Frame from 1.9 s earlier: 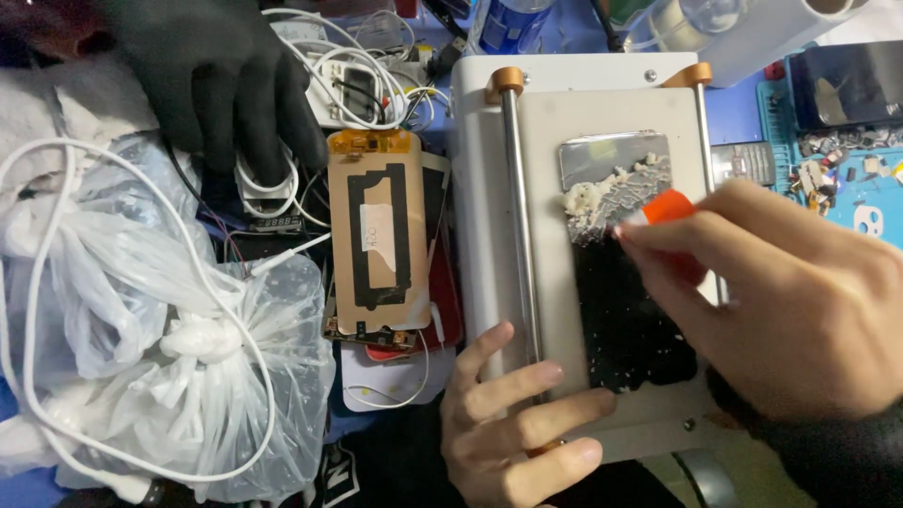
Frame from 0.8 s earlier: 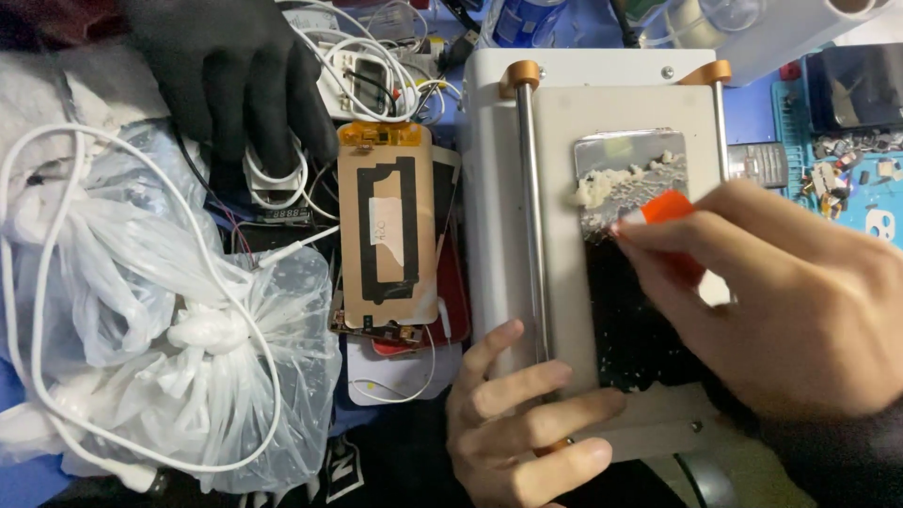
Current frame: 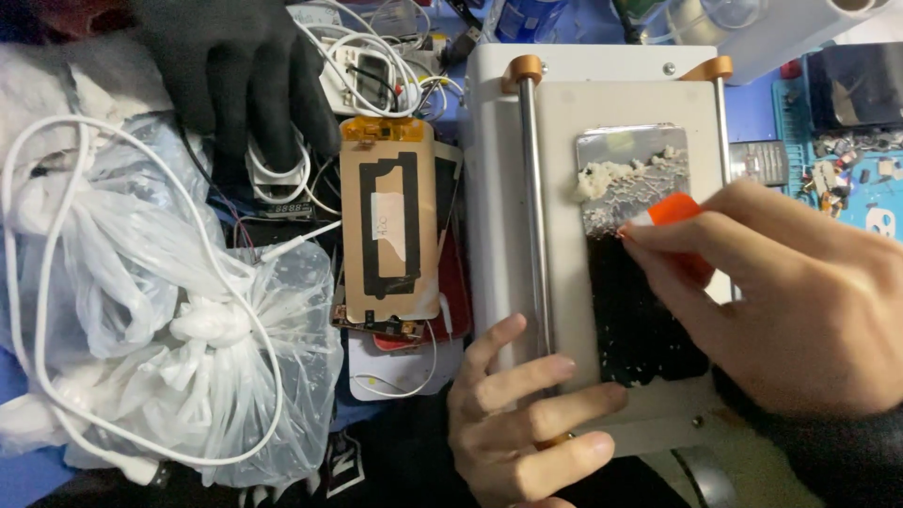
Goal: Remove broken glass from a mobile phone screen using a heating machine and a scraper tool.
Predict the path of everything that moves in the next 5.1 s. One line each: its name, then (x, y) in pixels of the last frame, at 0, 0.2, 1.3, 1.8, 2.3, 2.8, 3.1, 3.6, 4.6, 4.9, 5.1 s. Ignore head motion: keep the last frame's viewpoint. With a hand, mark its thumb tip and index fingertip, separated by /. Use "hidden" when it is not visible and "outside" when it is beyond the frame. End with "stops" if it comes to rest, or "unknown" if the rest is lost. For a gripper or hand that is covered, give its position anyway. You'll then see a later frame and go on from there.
orange plastic scraper: (673, 236) (651, 198) (644, 206) (668, 242) (648, 211) (663, 231) (658, 222) (655, 218) (627, 210) (633, 219) (641, 246)
left hand: (589, 494)/(595, 436) (581, 504)/(595, 439) (590, 498)/(598, 441) (590, 490)/(600, 435) outside/(594, 438) (567, 503)/(598, 436) (572, 497)/(595, 436) (570, 503)/(590, 438) outside/(596, 437) (560, 506)/(600, 437) (560, 507)/(595, 437)
right hand: (636, 252)/(645, 233) (617, 221)/(624, 198) (614, 224)/(621, 201) (624, 261)/(634, 241) (610, 226)/(623, 205) (621, 238)/(629, 217) (619, 238)/(624, 220) (630, 240)/(639, 224) (597, 221)/(614, 206) (602, 230)/(605, 218) (599, 260)/(608, 244)

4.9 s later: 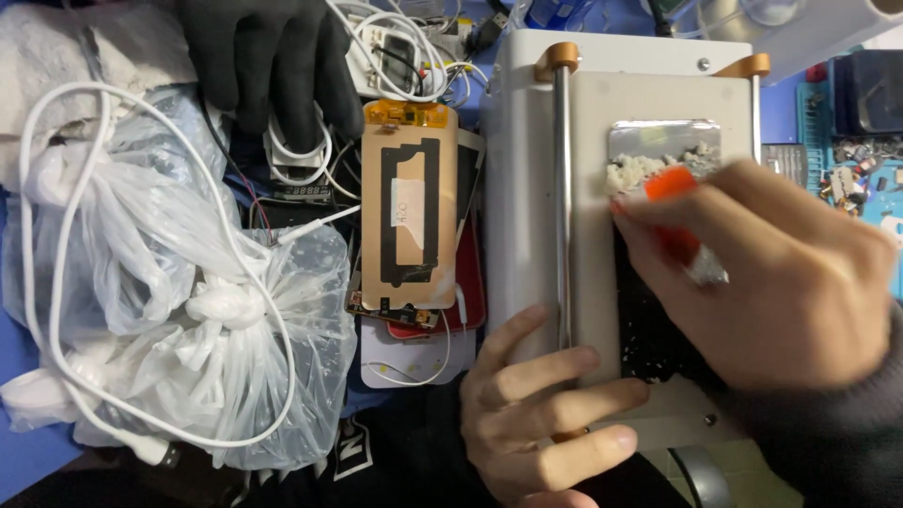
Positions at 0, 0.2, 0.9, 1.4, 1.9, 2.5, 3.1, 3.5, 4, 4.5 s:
orange plastic scraper: (669, 210) (677, 238) (678, 239) (662, 199) (674, 205) (664, 187) (676, 202) (668, 186) (684, 222) (663, 184)
left hand: (585, 497)/(623, 430) (587, 499)/(619, 430) (586, 504)/(619, 433) (585, 504)/(621, 434) outside/(618, 434) (579, 497)/(614, 430) (582, 506)/(619, 433) (585, 506)/(618, 432) (604, 490)/(620, 435) (596, 500)/(618, 432)
right hand: (634, 220)/(639, 208) (631, 251)/(643, 234) (636, 259)/(644, 239) (623, 210)/(647, 201) (638, 214)/(648, 204) (629, 193)/(643, 181) (633, 207)/(648, 196) (632, 196)/(654, 188) (637, 239)/(642, 219) (624, 192)/(641, 188)

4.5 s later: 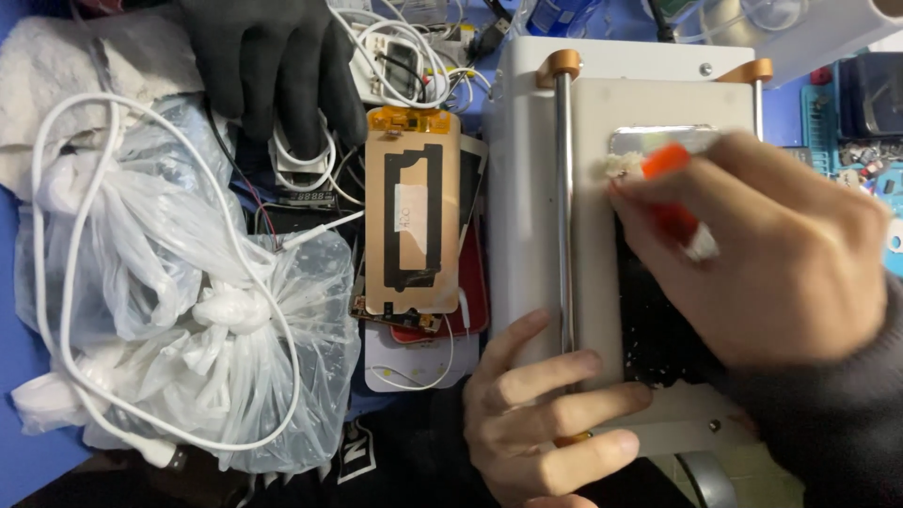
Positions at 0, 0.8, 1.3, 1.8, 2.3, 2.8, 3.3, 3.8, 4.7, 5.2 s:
orange plastic scraper: (665, 188) (663, 174) (675, 201) (698, 228) (729, 239) (758, 231) (671, 182) (704, 214) (716, 221) (697, 181)
left hand: (600, 500)/(622, 433) (594, 506)/(613, 437) (630, 479)/(617, 435) (633, 479)/(623, 443) (638, 472)/(629, 450) (624, 450)/(618, 433) (618, 462)/(616, 425) (618, 482)/(618, 429) (631, 460)/(625, 440) (628, 463)/(625, 444)
right hand: (626, 196)/(643, 192) (623, 191)/(647, 173) (642, 222)/(672, 208) (663, 246)/(682, 223) (689, 255)/(712, 233) (708, 250)/(718, 218) (640, 198)/(656, 179) (666, 227)/(680, 217) (676, 236)/(677, 210) (651, 194)/(676, 181)

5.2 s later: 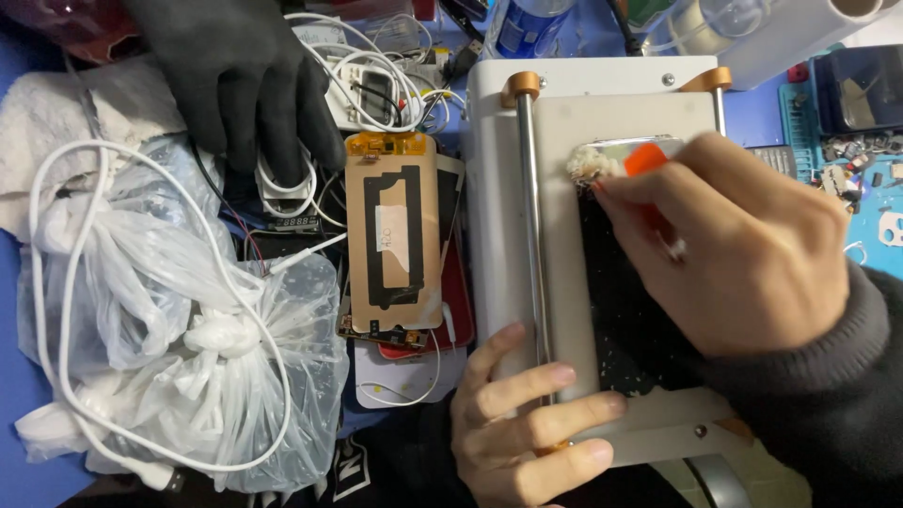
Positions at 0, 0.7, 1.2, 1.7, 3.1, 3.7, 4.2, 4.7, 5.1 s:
orange plastic scraper: (646, 185) (665, 201) (655, 178) (685, 197) (673, 181) (727, 211) (706, 185) (709, 189) (708, 194)
right hand: (605, 199)/(626, 185) (630, 210)/(635, 190) (616, 190)/(634, 173) (644, 209)/(651, 188) (635, 197)/(656, 180) (680, 230)/(691, 212) (668, 194)/(678, 180) (663, 197)/(682, 192) (662, 202)/(672, 188)

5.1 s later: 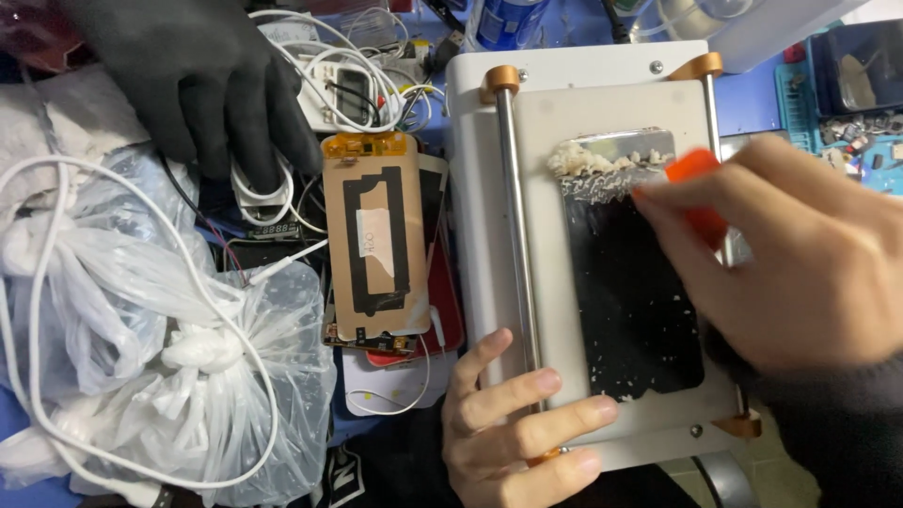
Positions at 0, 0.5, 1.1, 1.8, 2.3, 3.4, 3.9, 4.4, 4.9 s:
orange plastic scraper: (691, 192) (698, 203) (720, 199) (743, 192) (714, 153) (733, 136) (768, 175) (758, 159) (776, 179)
left hand: (593, 463)/(584, 448) (588, 465)/(582, 449) (600, 477)/(585, 448) (610, 481)/(591, 450) (604, 473)/(588, 451) (608, 475)/(587, 449) (588, 438)/(587, 422) (557, 415)/(561, 402) (561, 427)/(566, 416)
right hand: (645, 201)/(654, 186) (646, 216)/(661, 204) (671, 211)/(685, 208) (687, 209)/(706, 192) (674, 178)/(700, 163) (687, 158)/(708, 147) (717, 191)/(737, 176) (717, 191)/(738, 174) (726, 198)/(747, 180)

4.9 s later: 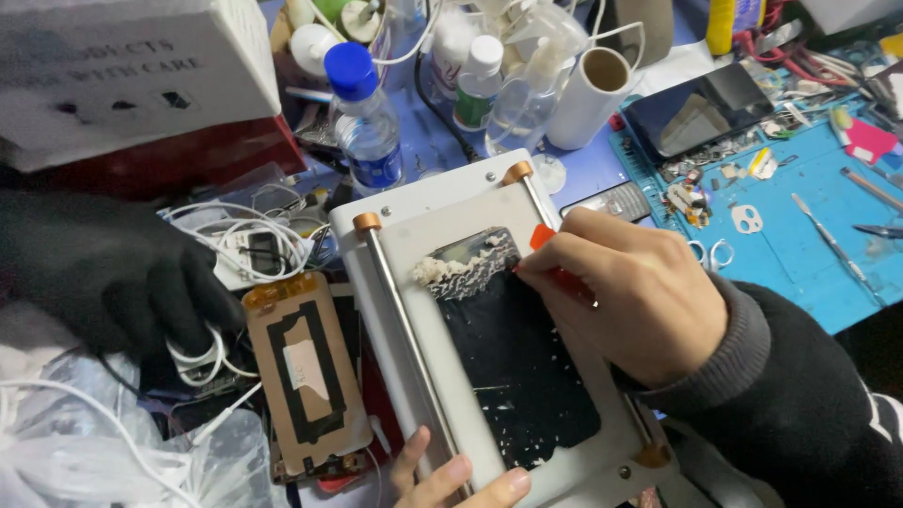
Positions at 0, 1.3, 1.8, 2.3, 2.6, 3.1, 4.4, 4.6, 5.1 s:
orange plastic scraper: (553, 260) (542, 260) (527, 240) (541, 257) (542, 256) (524, 235) (520, 233) (534, 259) (522, 234)
left hand: (511, 501)/(512, 488) outside outside (510, 502)/(515, 486) (514, 501)/(514, 482) outside outside outside outside
right hand: (528, 281)/(534, 266) (514, 277)/(519, 262) (506, 261)/(514, 249) (519, 280)/(523, 262) (520, 278)/(524, 261) (502, 258)/(514, 245) (499, 258)/(512, 246) (509, 278)/(515, 259) (501, 258)/(510, 240)

